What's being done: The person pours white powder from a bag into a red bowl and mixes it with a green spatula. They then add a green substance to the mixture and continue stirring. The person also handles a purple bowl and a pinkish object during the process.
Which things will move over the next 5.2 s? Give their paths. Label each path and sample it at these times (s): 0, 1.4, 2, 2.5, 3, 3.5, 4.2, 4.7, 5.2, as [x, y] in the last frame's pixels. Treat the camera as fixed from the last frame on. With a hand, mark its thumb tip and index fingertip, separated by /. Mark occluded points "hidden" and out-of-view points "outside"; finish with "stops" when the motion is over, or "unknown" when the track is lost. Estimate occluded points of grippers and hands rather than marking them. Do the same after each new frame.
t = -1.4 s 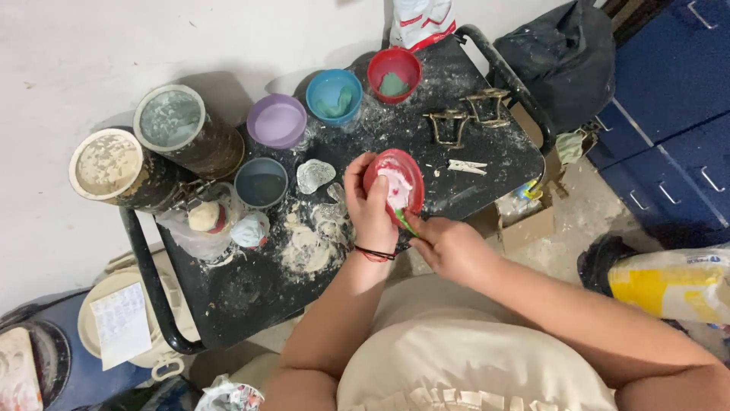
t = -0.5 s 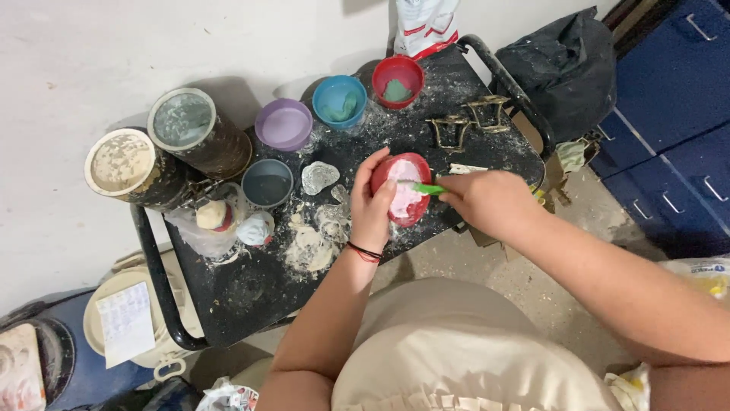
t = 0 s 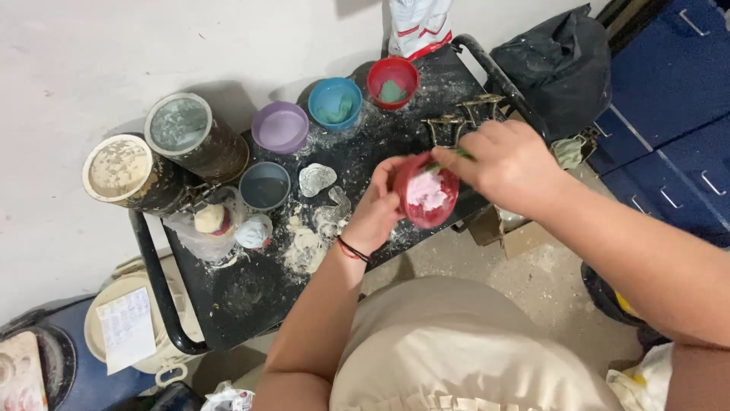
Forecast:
red rubber mixing bowl: [427, 192] [407, 194] [400, 186] [429, 184] [395, 177] [421, 171] [424, 176] [425, 177] [452, 182]
green spatula: [445, 160] [426, 184] [435, 177] [446, 158] [413, 203] [446, 171] [446, 188] [455, 171] [465, 151]
left hand: [403, 200]/[408, 163] [393, 177]/[395, 157] [399, 191]/[389, 154] [405, 203]/[408, 155] [390, 169]/[373, 153] [387, 155]/[395, 147] [404, 159]/[400, 151] [422, 165]/[418, 143] [442, 193]/[442, 149]
right hand: [452, 158]/[450, 153] [458, 192]/[436, 180] [448, 186]/[443, 172] [460, 154]/[451, 149] [412, 220]/[414, 207] [473, 177]/[455, 163] [462, 195]/[458, 194] [485, 170]/[476, 157] [481, 150]/[477, 143]

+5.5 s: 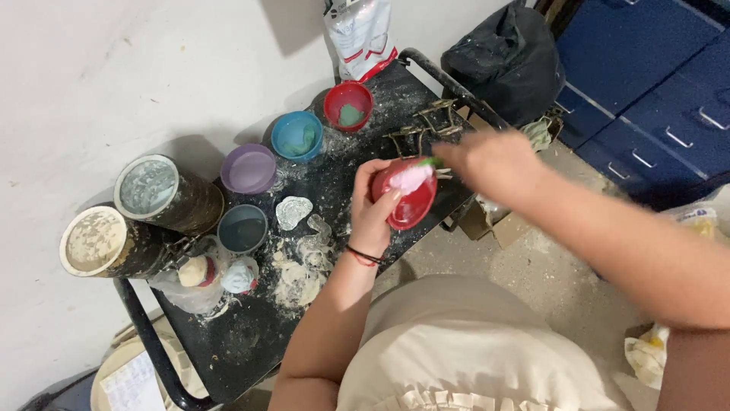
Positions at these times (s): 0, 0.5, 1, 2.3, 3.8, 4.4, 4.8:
red rubber mixing bowl: [405, 193] [401, 197] [407, 201] [391, 187] [346, 232] stops
green spatula: [430, 162] [408, 206] [401, 214] [417, 186] [444, 205] [431, 194] [434, 191]
perforated metal dental impression tray: [293, 211] [293, 211] [293, 211] [293, 211] [301, 206] [396, 211] [405, 208]
left hand: [405, 190]/[389, 165] [375, 186]/[382, 160] [385, 179]/[386, 155] [394, 183]/[382, 155] [296, 200]/[294, 198] [388, 207]/[384, 183] [427, 236]/[385, 170]
right hand: [452, 165]/[446, 159] [438, 211]/[428, 203] [435, 230]/[420, 217] [428, 203]/[426, 185] [456, 216]/[447, 216] [416, 209]/[423, 197] [418, 210]/[426, 208]

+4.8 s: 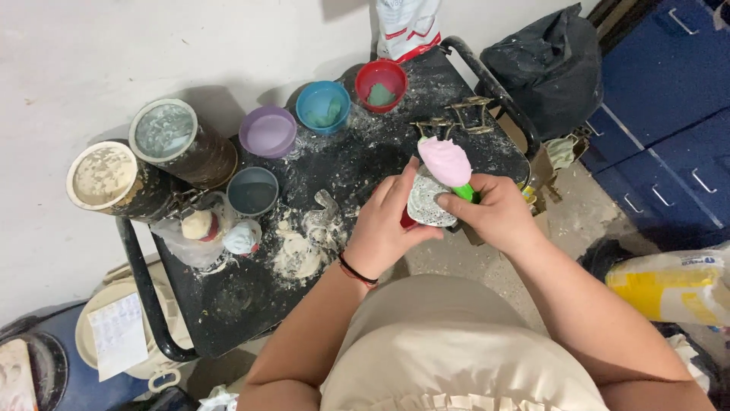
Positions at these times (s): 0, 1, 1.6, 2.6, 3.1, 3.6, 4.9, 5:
green spatula: [461, 188] [449, 186] [478, 187] [449, 199] [428, 176] [425, 190] [426, 203] [422, 194]
perforated metal dental impression tray: [431, 200] [405, 192] [415, 219] [390, 187] [402, 188] [388, 176] [363, 170] [349, 170]
left hand: [444, 232]/[415, 158] [431, 226]/[395, 157] [423, 254]/[401, 177] [411, 227]/[374, 161] [425, 231]/[395, 162] [410, 216]/[384, 157] [385, 198]/[348, 155] [375, 197]/[334, 154]
right hand: [440, 205]/[448, 204] [463, 208]/[463, 184] [499, 188]/[489, 178] [481, 209]/[466, 196] [447, 202]/[443, 175] [445, 214]/[439, 187] [441, 220]/[430, 194] [441, 210]/[430, 187]

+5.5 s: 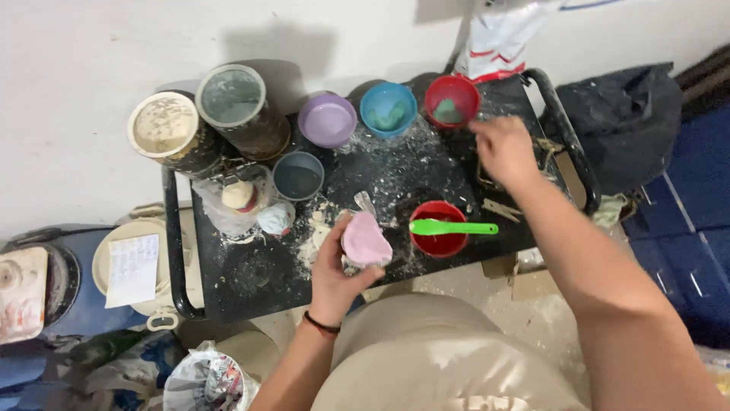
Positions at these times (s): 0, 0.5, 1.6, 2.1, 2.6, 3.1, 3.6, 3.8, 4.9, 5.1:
perforated metal dental impression tray: [366, 242] [339, 269] [347, 267] [410, 241] [484, 251] [493, 254] [496, 258] [501, 259] [551, 257] [548, 266]
green dental cast: [446, 111] [448, 112] [464, 84] [636, 206] [622, 265] [532, 265] [522, 269] [521, 263] [572, 281] [567, 290]
left hand: [385, 273]/[345, 219] [354, 291]/[319, 249] [364, 292]/[329, 244] [422, 273]/[401, 212] [477, 287]/[486, 214] [483, 283]/[509, 222] [487, 292]/[508, 222] [489, 293]/[510, 220] [542, 316]/[544, 220] [535, 296]/[539, 244]
right hand: [477, 138]/[470, 127] [451, 110]/[450, 95] [472, 88]/[480, 75] [652, 206]/[636, 194] [613, 286]/[634, 243] [515, 279]/[533, 236] [506, 289]/[523, 252] [523, 277]/[526, 251] [544, 287]/[577, 287] [562, 297]/[672, 278]

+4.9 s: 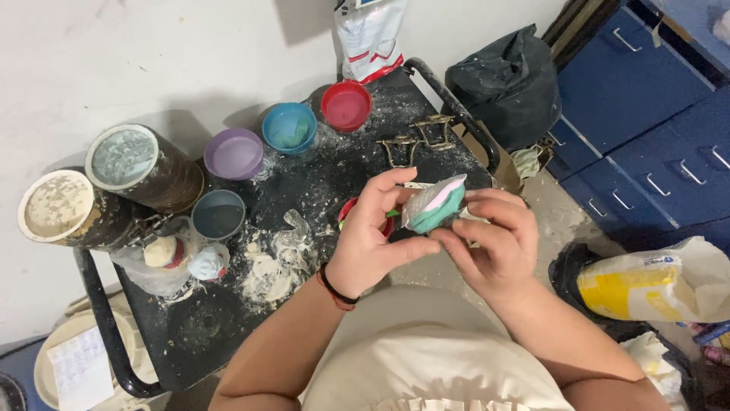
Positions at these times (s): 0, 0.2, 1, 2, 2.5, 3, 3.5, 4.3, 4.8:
perforated metal dental impression tray: [429, 200] [428, 208] [448, 217] [446, 191] [430, 154] [406, 134] [428, 138] [431, 144] [425, 146]
green dental cast: [439, 211] [437, 220] [485, 214] [439, 211] [431, 172] [412, 148] [444, 147] [449, 154] [438, 160]
left hand: [437, 253]/[412, 171] [428, 239]/[413, 192] [434, 224]/[435, 200] [451, 210]/[437, 175] [438, 181]/[412, 148] [418, 155]/[393, 119] [417, 147]/[428, 119] [434, 170]/[423, 128] [433, 172]/[420, 130]
right hand: [436, 229]/[455, 218] [448, 231]/[508, 181] [441, 236]/[448, 201] [450, 211]/[465, 147] [431, 231]/[530, 158] [423, 223]/[500, 158] [405, 261]/[388, 236] [426, 225]/[432, 215] [468, 250]/[490, 213]

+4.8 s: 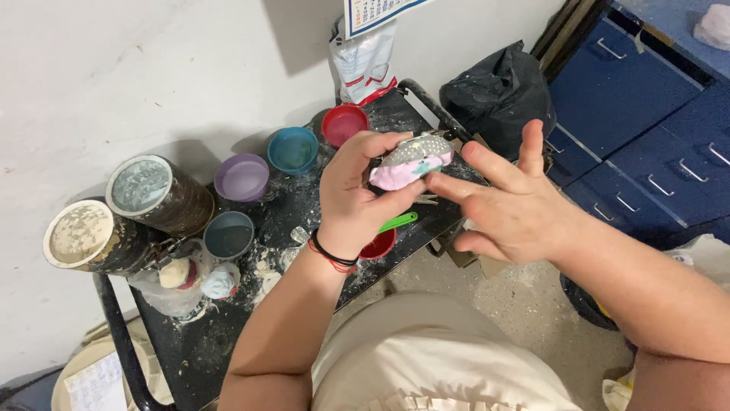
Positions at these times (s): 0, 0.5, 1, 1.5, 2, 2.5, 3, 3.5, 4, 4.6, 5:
perforated metal dental impression tray: [413, 155] [408, 157] [414, 162] [403, 164] [412, 176] [410, 175] [411, 178] [412, 176] [412, 172] stops
green dental cast: [425, 167] [413, 174] [402, 182] [390, 189] [400, 198] [406, 197] [416, 195] [426, 194] [421, 195] [416, 196] hidden
left hand: [423, 178]/[407, 141] [406, 166]/[411, 142] [412, 173]/[415, 147] [409, 182]/[396, 153] [422, 203]/[404, 164] [414, 204]/[386, 167] [411, 208]/[381, 172] [420, 203]/[389, 163] [425, 181]/[396, 164] [430, 199]/[388, 168] [424, 188]/[385, 166]
right hand: [462, 250]/[481, 215] [476, 242]/[509, 201] [403, 290]/[378, 245] [417, 253]/[415, 226] [429, 261]/[435, 226] [468, 270]/[515, 211] [450, 272]/[473, 216] [431, 266]/[495, 189] [396, 281]/[458, 204] [417, 280]/[485, 183] [388, 279]/[438, 194]

